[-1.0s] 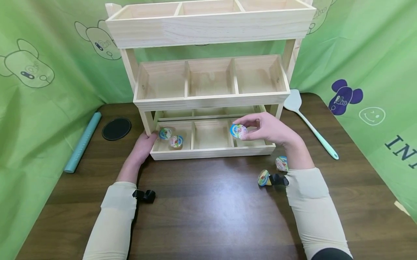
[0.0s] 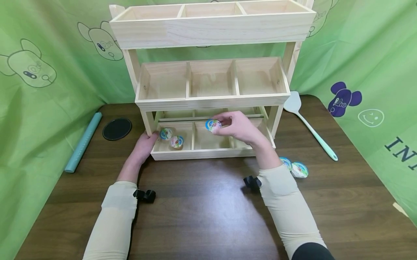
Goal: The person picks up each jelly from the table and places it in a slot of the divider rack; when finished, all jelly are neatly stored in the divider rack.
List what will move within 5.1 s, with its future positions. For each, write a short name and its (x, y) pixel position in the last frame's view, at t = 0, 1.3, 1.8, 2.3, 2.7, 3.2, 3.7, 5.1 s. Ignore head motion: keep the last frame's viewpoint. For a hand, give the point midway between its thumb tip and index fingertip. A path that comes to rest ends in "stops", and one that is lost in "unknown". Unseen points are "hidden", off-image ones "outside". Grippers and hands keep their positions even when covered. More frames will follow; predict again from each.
pink jelly cup: (213, 126) (202, 130) stops
right hand: (215, 126) (204, 131) (203, 132) (207, 127) (212, 123) (220, 140) (235, 153) (259, 171)

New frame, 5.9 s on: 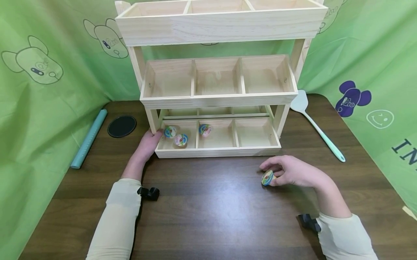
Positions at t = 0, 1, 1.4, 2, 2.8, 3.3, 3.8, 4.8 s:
yellow jelly cup: (268, 178) (257, 169) (251, 165) (240, 156) (226, 140) (221, 138) (217, 138) (214, 141)
right hand: (269, 179) (260, 171) (251, 165) (240, 160) (226, 142) (220, 139) (216, 139) (217, 134)

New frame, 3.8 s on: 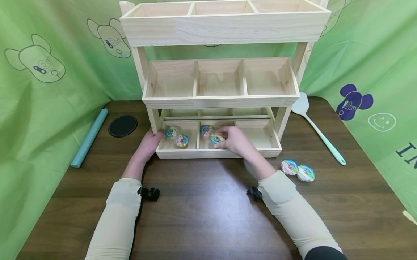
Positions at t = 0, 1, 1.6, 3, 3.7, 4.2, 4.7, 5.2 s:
pink jelly cup: (289, 168) (289, 168) (289, 168) (289, 168) (289, 168) (290, 167) (290, 165) (290, 157)
right hand: (217, 140) (218, 135) (228, 135) (281, 149) (291, 166) (291, 171) (290, 167) (292, 157)

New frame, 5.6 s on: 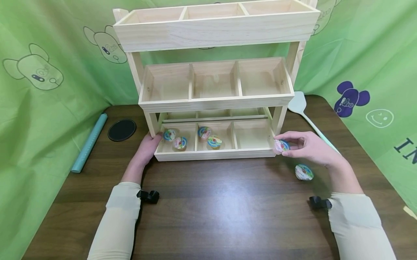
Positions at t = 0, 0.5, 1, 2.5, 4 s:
pink jelly cup: (281, 147) (268, 141) (251, 136) (241, 130) (241, 130)
right hand: (283, 146) (269, 142) (251, 138) (245, 129) (256, 138)

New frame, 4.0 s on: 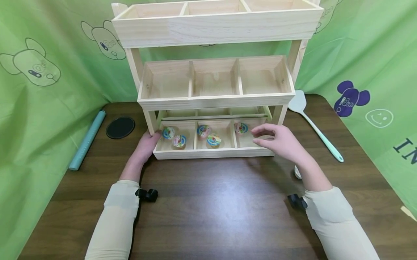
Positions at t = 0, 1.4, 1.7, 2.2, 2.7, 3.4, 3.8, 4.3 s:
white jelly cup: (298, 172) (298, 172) (303, 172) (301, 171) (289, 158) (275, 142) (265, 138) (257, 137)
right hand: (256, 137) (304, 166) (304, 172) (303, 173) (291, 158) (276, 143) (266, 137) (259, 138)

